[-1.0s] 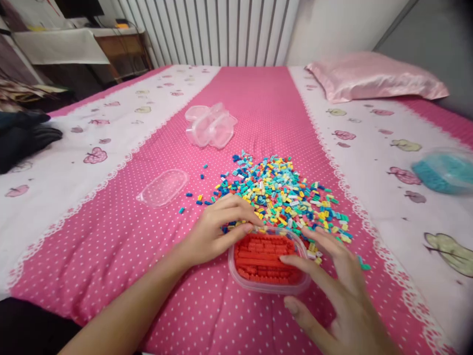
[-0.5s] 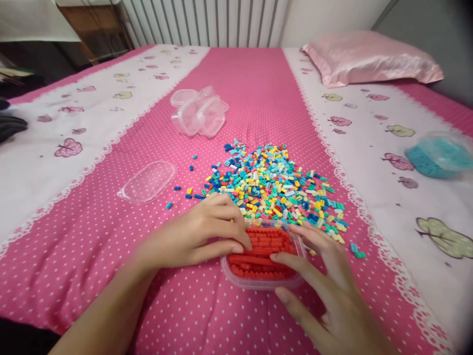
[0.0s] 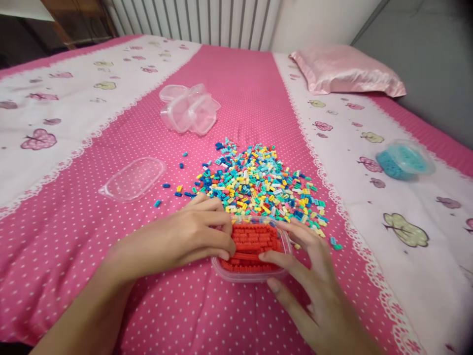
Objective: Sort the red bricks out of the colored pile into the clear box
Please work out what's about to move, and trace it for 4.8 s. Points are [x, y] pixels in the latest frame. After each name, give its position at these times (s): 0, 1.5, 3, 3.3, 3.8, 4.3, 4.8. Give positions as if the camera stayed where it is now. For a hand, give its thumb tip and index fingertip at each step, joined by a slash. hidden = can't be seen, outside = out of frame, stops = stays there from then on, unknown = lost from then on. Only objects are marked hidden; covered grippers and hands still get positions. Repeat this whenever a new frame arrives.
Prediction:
small red brick: hidden hidden [295, 215] [286, 232] [256, 250] [249, 258] [247, 261]
left hand: [231, 256]/[226, 261] [227, 236]/[233, 240] [234, 246]/[239, 248] [234, 249]/[238, 250] [236, 259]/[237, 258] [233, 262]/[235, 264] [236, 274]/[234, 280]
right hand: [274, 276]/[264, 260] [326, 221]/[313, 213] [296, 218]/[295, 220] [288, 233]/[288, 232] [262, 253]/[252, 256] [262, 256]/[246, 261] [261, 261]/[248, 270]

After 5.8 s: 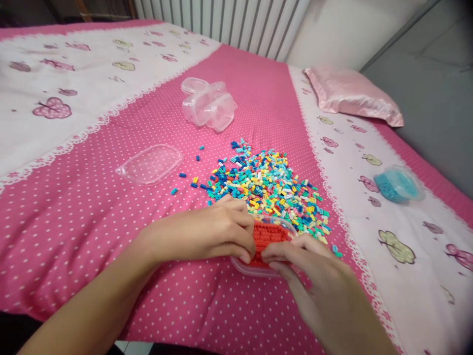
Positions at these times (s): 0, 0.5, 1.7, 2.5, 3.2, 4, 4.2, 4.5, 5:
left hand: [258, 262]/[251, 269] [257, 263]/[247, 266] [255, 259]/[252, 265] [255, 259]/[248, 264] [257, 252]/[254, 259] [253, 228]/[264, 232] [247, 223]/[258, 229] [244, 222]/[258, 226] [247, 217]/[259, 224]
right hand: [280, 257]/[261, 262] [277, 255]/[259, 257] [276, 248]/[257, 244] [278, 251]/[265, 248] [278, 252]/[264, 249] [313, 227]/[301, 221] [296, 225]/[284, 214] [305, 226]/[296, 227] [290, 204]/[278, 202]

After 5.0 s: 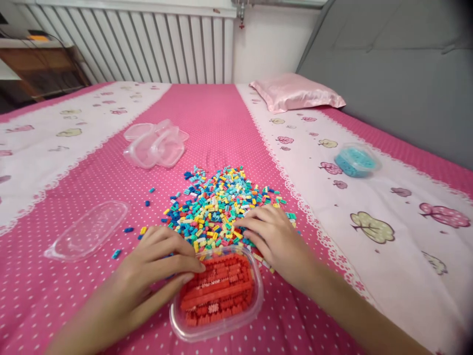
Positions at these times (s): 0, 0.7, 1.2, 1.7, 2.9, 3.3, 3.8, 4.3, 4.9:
small red brick: [239, 229] [240, 289] [230, 309] [226, 316] hidden hidden hidden hidden hidden
left hand: [189, 272]/[204, 276] [197, 285]/[207, 289] [197, 303]/[204, 309] [197, 305]/[203, 306] [194, 297]/[200, 305] [195, 301]/[200, 306] [196, 300]/[200, 305] stops
right hand: [248, 229]/[237, 230] [247, 280]/[240, 292] [247, 303]/[230, 319] [244, 304]/[227, 324] [232, 288]/[224, 305] [229, 290]/[227, 303] [229, 288]/[235, 308] [202, 299]/[211, 304] [216, 304]/[217, 310]

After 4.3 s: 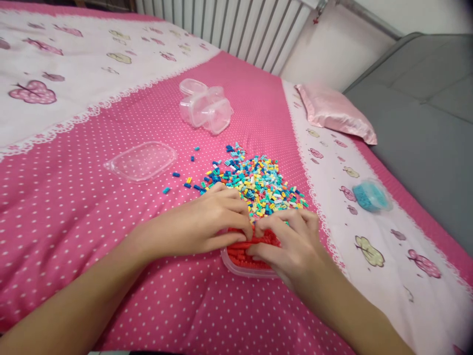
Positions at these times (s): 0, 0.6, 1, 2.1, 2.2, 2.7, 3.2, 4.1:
left hand: [246, 237]/[245, 246] [245, 237]/[244, 246] [244, 236]/[243, 244] [245, 235]/[244, 243] [245, 234]/[244, 242] [244, 213]/[247, 218] [217, 229]/[216, 232] [208, 271]/[202, 258]
right hand: [250, 241]/[249, 249] [247, 253]/[252, 255] [246, 249]/[253, 258] [250, 249]/[252, 258] [255, 240]/[252, 247] [267, 279]/[260, 228] [274, 301]/[276, 252] [266, 273]/[264, 213]

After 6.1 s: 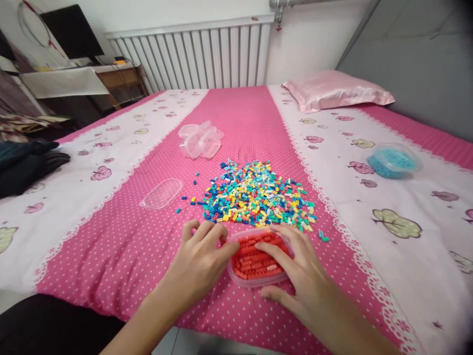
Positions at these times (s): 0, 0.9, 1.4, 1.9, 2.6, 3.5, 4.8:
left hand: [230, 245]/[238, 249] [232, 244]/[243, 243] [232, 244]/[240, 244] [243, 248]/[249, 251] [243, 242]/[247, 249] [209, 226]/[212, 223] [235, 223]/[236, 217]
right hand: [258, 282]/[256, 248] [257, 292]/[257, 239] [261, 283]/[259, 238] [261, 283]/[259, 241] [261, 283]/[259, 240] [301, 232]/[293, 223] [295, 234]/[284, 225]

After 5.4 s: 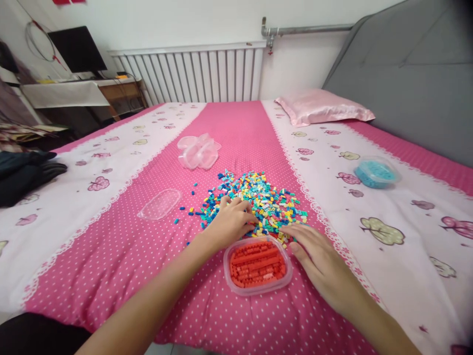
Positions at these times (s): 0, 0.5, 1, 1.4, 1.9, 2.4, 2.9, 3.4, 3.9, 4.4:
left hand: [254, 226]/[256, 226] [259, 221]/[258, 222] [258, 217]/[257, 220] [240, 245]/[244, 248] [239, 248]/[241, 253] [241, 249]/[240, 255] [240, 247]/[238, 252] [240, 248]/[238, 254] [239, 247]/[240, 252] [243, 244]/[243, 253]
right hand: [289, 241]/[279, 231] [288, 241]/[277, 231] [290, 245]/[277, 235] [279, 259]/[266, 247] stops

